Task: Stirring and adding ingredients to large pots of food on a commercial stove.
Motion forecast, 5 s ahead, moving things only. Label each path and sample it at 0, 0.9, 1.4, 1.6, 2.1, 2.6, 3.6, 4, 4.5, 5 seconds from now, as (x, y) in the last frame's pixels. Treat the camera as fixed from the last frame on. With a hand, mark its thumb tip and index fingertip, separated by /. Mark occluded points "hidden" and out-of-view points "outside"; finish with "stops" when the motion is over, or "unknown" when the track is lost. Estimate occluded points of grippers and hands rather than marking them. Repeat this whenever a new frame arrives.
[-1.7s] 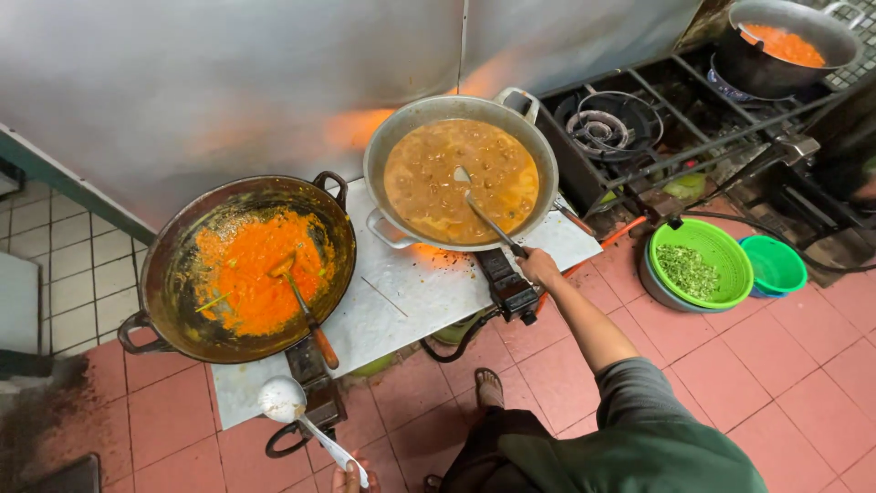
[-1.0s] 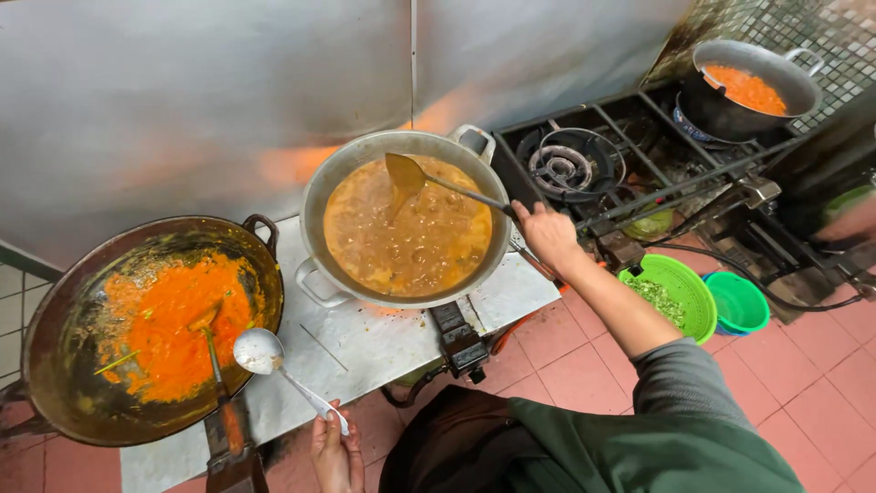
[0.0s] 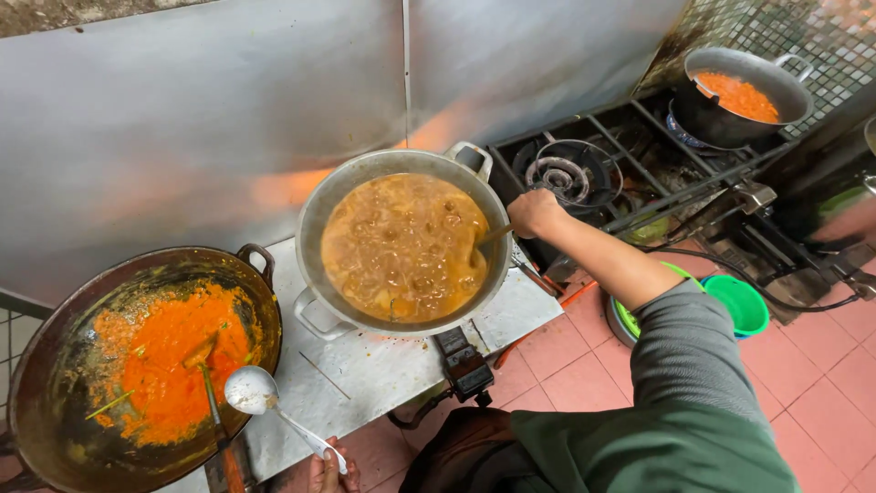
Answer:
metal serving ladle: (282, 415) (286, 405) (225, 437) (218, 445) (242, 438) (250, 425) (254, 422) (251, 431) (240, 441) (245, 436)
long metal spatula with dark handle: (498, 233) (446, 230) (415, 260) (434, 279) (509, 261) (484, 266) (437, 259) (431, 288) (440, 324) (412, 312)
left hand: (329, 451)/(333, 439) (330, 441)/(333, 430) (269, 484)/(277, 468) outside/(265, 481) (278, 488)/(285, 472) (289, 468)/(297, 456) (293, 470)/(301, 456) (283, 485)/(293, 471) outside/(287, 481) (280, 487)/(289, 475)
right hand: (520, 223)/(525, 220) (475, 244)/(481, 235) (472, 287)/(465, 269) (486, 308)/(481, 291) (513, 240)/(516, 230) (512, 268)/(520, 262) (485, 288)/(473, 272) (493, 327)/(476, 305) (483, 341)/(479, 324) (423, 351)/(434, 337)

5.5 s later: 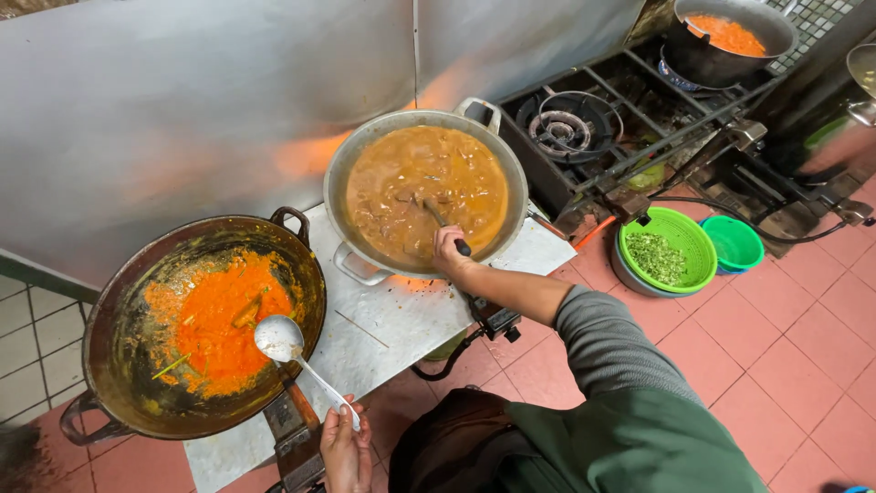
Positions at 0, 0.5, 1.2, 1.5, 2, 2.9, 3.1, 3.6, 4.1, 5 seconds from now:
metal serving ladle: (305, 367) (304, 370) (325, 372) (351, 377) (218, 491) outside outside outside (128, 472) (117, 490)
long metal spatula with dark handle: (438, 218) (478, 188) (449, 259) (190, 334) stops
sauce-stained spatula with brown wooden handle: (282, 371) (282, 371) (282, 371) (282, 371) (257, 368) (232, 273) (199, 273) (254, 285) (279, 299) (191, 366)
left hand: (344, 408)/(350, 397) (344, 411)/(349, 399) (358, 410)/(365, 400) (375, 420)/(382, 411) outside outside outside outside outside outside
right hand: (452, 241)/(456, 228) (516, 205)/(520, 197) (506, 301)/(501, 273) (383, 384)/(373, 382) (293, 431)/(279, 413) (260, 266)/(267, 267) (233, 259)/(224, 257) (268, 272)/(277, 273) (284, 296)/(292, 299) (241, 372)/(238, 366)

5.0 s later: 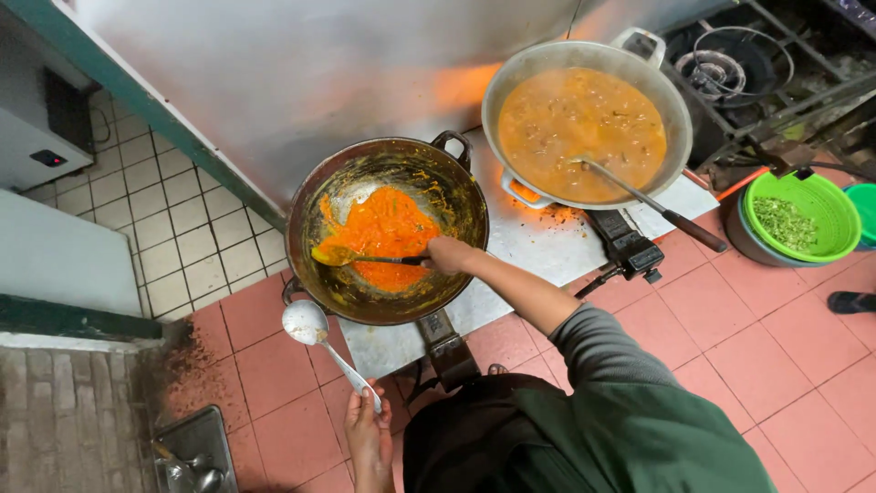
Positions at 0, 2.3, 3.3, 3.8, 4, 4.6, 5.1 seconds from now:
metal serving ladle: (331, 353) (327, 356) (344, 333) (343, 347) (341, 344) stops
sauce-stained spatula with brown wooden handle: (379, 259) (467, 307) (435, 238) (470, 251) (414, 234) (477, 242) (448, 193)
left hand: (366, 389)/(373, 381) (368, 389)/(374, 385) (378, 374)/(385, 365) (378, 381)/(385, 371) (377, 382)/(383, 371) (377, 373)/(383, 363) (376, 373)/(384, 364)
right hand: (427, 268)/(420, 263) (510, 321)/(499, 310) (482, 258)/(465, 244) (513, 261)/(498, 248) (461, 258)/(443, 241) (524, 249)/(514, 243) (490, 212)/(485, 203)

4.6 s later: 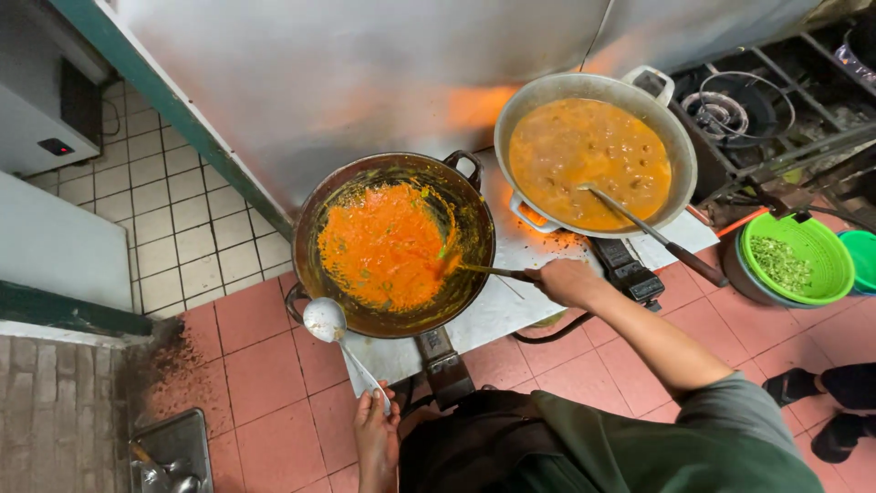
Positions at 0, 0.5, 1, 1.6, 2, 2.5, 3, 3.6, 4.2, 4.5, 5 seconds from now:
sauce-stained spatula with brown wooden handle: (486, 270) (461, 219) (430, 257) (480, 277) (429, 219) (431, 263) (471, 290) (471, 244) (480, 198) (414, 193) (422, 204)
right hand: (531, 281)/(521, 274) (501, 242)/(496, 231) (453, 278)/(445, 264) (525, 295)/(513, 285) (475, 249)/(463, 232) (471, 291)/(456, 271) (515, 302)/(501, 292) (517, 259)/(499, 244) (509, 200)/(513, 200) (450, 202)/(455, 202) (444, 213)/(456, 213)

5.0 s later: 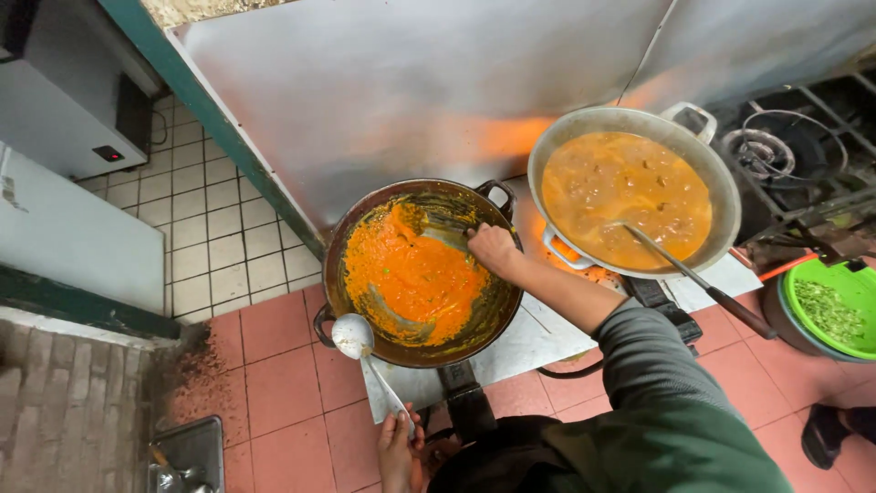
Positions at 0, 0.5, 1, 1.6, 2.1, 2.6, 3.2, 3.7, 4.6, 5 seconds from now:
metal serving ladle: (372, 368) (368, 378) (353, 388) (353, 389) (360, 387) (367, 385) (367, 380) (360, 385) (370, 376) (378, 363)
sauce-stained spatula with brown wooden handle: (456, 229) (427, 228) (431, 301) (423, 253) (509, 266) (445, 205) (496, 263) (507, 289) (440, 275) (516, 296)
left hand: (403, 415)/(409, 407) (400, 419)/(409, 411) (386, 429)/(392, 419) (387, 432)/(394, 422) (392, 428)/(398, 418) (399, 427)/(405, 417) (395, 423)/(403, 415) (391, 428)/(397, 418) (401, 420)/(405, 411) (403, 407)/(410, 398)
right hand: (478, 239)/(490, 240) (468, 222)/(466, 217) (485, 294)/(478, 293) (458, 271)/(453, 268) (530, 259)/(534, 261) (479, 211)/(477, 210) (509, 262)/(512, 261) (519, 274)/(529, 267) (483, 294)/(478, 290) (564, 322)/(560, 309)

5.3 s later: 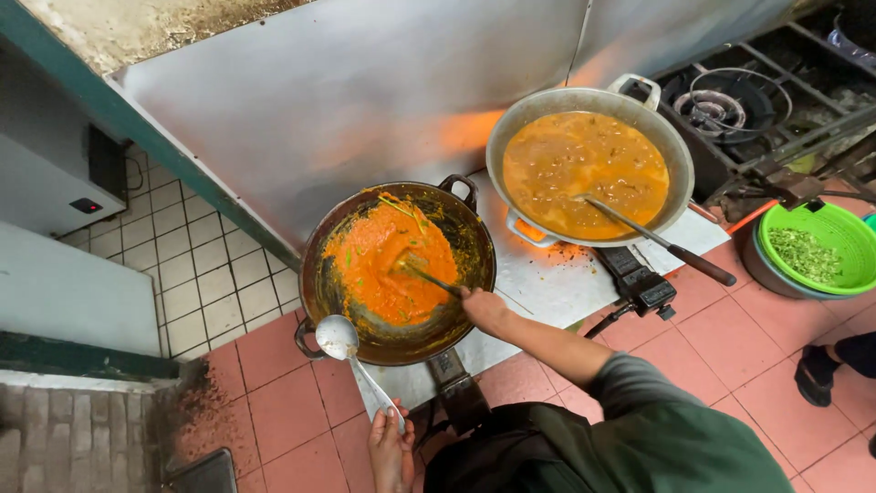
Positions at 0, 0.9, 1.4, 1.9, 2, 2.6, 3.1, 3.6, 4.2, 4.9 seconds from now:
metal serving ladle: (359, 368) (354, 362) (350, 369) (341, 368) (338, 372) (341, 378) (346, 386) (339, 391) (345, 392) (346, 391)
sauce-stained spatula with brown wooden handle: (435, 281) (460, 239) (403, 201) (406, 218) (445, 208) (369, 212) (446, 236) (471, 279) (389, 273) (445, 250)
left hand: (390, 407)/(398, 400) (386, 400)/(392, 391) (384, 400)/(388, 391) (376, 405)/(381, 397) (374, 407)/(380, 398) (377, 416)/(380, 406) (381, 421)/(386, 412) stops
right hand: (472, 303)/(467, 292) (506, 248)/(505, 244) (434, 202)/(450, 206) (437, 216)/(443, 217) (460, 214)/(467, 216) (407, 201)/(416, 198) (465, 227)/(471, 226) (487, 247)/(483, 252) (431, 263)/(434, 262) (453, 237)/(459, 235)

